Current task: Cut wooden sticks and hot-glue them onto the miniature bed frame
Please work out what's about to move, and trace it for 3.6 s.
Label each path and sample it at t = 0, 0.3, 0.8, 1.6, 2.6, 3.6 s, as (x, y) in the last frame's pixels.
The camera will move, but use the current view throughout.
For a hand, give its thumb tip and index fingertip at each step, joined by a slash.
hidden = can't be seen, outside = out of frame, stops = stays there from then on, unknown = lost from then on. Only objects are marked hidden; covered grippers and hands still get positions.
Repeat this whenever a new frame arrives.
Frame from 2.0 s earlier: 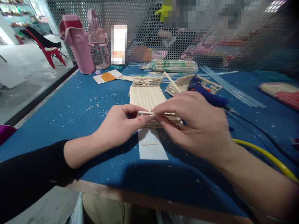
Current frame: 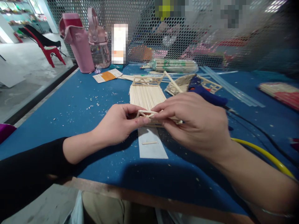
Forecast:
left hand: (153, 120)/(155, 116) (153, 120)/(154, 116) (153, 120)/(155, 115) (153, 120)/(153, 116) (152, 121)/(153, 115) (142, 123)/(143, 110)
right hand: (157, 113)/(154, 120) (154, 115)/(152, 118) (159, 112)/(155, 120) (160, 112)/(161, 113) (160, 115)/(155, 111) (224, 81)/(218, 74)

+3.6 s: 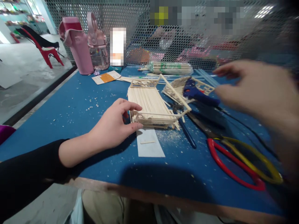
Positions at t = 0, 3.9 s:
miniature wooden stick bed frame: (151, 105) (150, 98)
left hand: (140, 123)/(142, 111) (141, 110)/(144, 106)

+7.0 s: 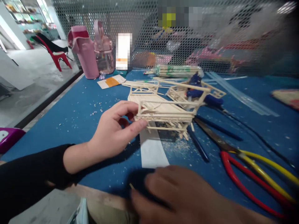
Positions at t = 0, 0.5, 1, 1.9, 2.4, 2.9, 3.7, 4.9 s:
miniature wooden stick bed frame: (156, 110) (157, 108) (158, 109) (159, 108) (159, 108) (159, 107) (159, 108) (159, 101)
short wooden stick: (132, 187) (132, 175) (141, 159) (161, 124) (161, 124) (164, 124) (163, 125) (183, 88)
left hand: (147, 121)/(144, 116) (147, 121)/(146, 117) (150, 122)/(145, 121) (152, 125)/(149, 123) (152, 125)/(149, 122) (152, 125)/(149, 123) (152, 126)/(149, 123) (141, 131)/(139, 109)
right hand: (147, 195)/(137, 188) (139, 181)/(135, 178) unknown

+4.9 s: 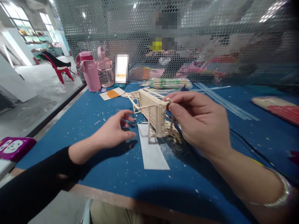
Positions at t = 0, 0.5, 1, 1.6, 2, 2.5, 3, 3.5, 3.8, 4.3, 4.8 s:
miniature wooden stick bed frame: (152, 111) (145, 114) (143, 113) (142, 113) (143, 113) (143, 113) (140, 111) (122, 100) (120, 101) (124, 103) (129, 105)
short wooden stick: (168, 101) (168, 136) (151, 135) (147, 136) (146, 136) (145, 136) (163, 133) (160, 137) (159, 139) hidden hidden
left hand: (139, 136)/(137, 117) (148, 122)/(146, 128) (141, 117)/(143, 124) (143, 118)/(146, 125) (143, 118)/(146, 124) (144, 119)/(147, 124) (139, 113)/(141, 120) (115, 96)/(118, 102) (117, 101)/(119, 107) (124, 111)/(126, 114) (129, 109)/(132, 113)
right hand: (168, 105)/(167, 105) (170, 138)/(166, 136) (159, 137)/(155, 141) (155, 138)/(150, 142) (153, 137)/(150, 142) (152, 137)/(149, 143) (165, 131)/(163, 130) (168, 127)/(168, 133) (163, 136)/(162, 141) (149, 135)/(152, 139) (152, 132)/(151, 135)

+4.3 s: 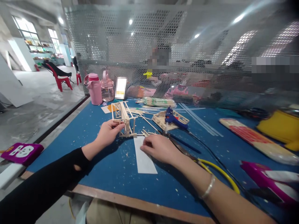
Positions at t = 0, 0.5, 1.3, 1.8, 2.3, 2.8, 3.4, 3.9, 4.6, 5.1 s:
miniature wooden stick bed frame: (124, 118) (128, 121) (126, 120) (125, 120) (127, 120) (131, 123) (138, 125) (149, 121) (142, 126) (142, 128)
short wooden stick: hidden hidden hidden hidden hidden (138, 138) hidden hidden (146, 132) (143, 132)
left hand: (124, 125)/(125, 127) (128, 124)/(130, 127) (127, 134)/(128, 128) (116, 127)/(118, 127) (122, 135)/(124, 132) (131, 128)/(132, 128) (135, 128)/(136, 131) (139, 127)/(139, 119) (143, 136)/(144, 134) (145, 138)/(146, 134)
right hand: (142, 145)/(145, 149) (145, 143)/(144, 146) (147, 138)/(142, 138) (143, 145)/(142, 147) (143, 138)/(142, 141) (142, 138)/(139, 138) (148, 132)/(144, 133) (161, 125)/(159, 125) (150, 131)/(148, 131) (148, 130)/(147, 131)

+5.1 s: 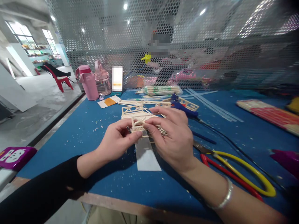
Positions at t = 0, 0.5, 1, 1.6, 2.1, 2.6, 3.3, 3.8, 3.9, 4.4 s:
miniature wooden stick bed frame: (139, 119) (139, 119) (141, 119) (141, 120) (141, 120) (140, 120) (140, 120) (141, 119) (141, 119) (137, 108)
short wooden stick: (141, 124) (140, 123) (142, 123) (143, 124) (142, 126) (141, 125) (139, 125) (141, 124) (141, 124) (159, 120)
left hand: (144, 131)/(145, 127) (142, 128)/(145, 124) (144, 129)/(145, 126) (146, 129)/(146, 127) (146, 128)/(146, 126) (145, 128)/(144, 126) (141, 126)/(142, 125) (141, 127)/(140, 125) (142, 128)/(140, 125) (129, 116)/(130, 115)
right hand: (146, 121)/(145, 122) (146, 121)/(144, 122) (148, 123)/(147, 125) (149, 125)/(146, 125) (147, 124)/(145, 126) (146, 124)/(144, 127) (144, 126)/(142, 127) (146, 124)/(143, 126) (146, 123)/(144, 126) (161, 121)/(159, 121)

